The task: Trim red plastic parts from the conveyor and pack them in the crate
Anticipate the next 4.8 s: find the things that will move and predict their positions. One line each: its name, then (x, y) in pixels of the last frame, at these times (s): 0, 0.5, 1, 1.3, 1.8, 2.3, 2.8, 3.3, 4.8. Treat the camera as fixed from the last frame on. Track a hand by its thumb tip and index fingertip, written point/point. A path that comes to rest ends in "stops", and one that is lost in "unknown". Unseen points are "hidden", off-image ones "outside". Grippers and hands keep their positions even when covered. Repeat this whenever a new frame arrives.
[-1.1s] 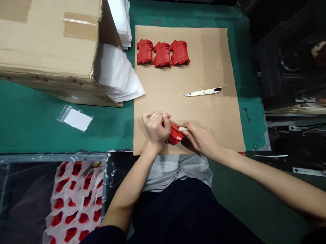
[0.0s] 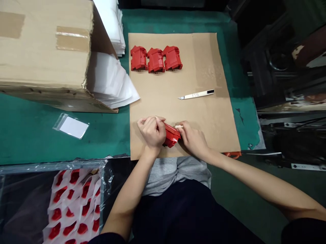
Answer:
red plastic part: (170, 135) (171, 135) (170, 136) (170, 136) (170, 134) (171, 133) (171, 134) (159, 137) (170, 135)
small pale stick tool: (180, 127) (183, 130) (184, 134) (184, 135) (184, 131) (183, 126) (179, 125) (169, 147) (178, 132)
left hand: (159, 120)/(167, 125) (159, 119)/(167, 125) (159, 119)/(167, 125) (159, 118)/(166, 124) (159, 118)/(167, 124) (159, 118)/(167, 123) (158, 118)/(166, 123) (161, 146)/(137, 132) (168, 145)/(169, 126)
right hand: (181, 131)/(179, 131) (181, 130)/(179, 130) (181, 135)/(178, 133) (181, 135)/(179, 132) (183, 131)/(181, 130) (182, 126)/(179, 127) (180, 127)/(177, 128) (173, 149)/(167, 146) (175, 132)/(168, 122)

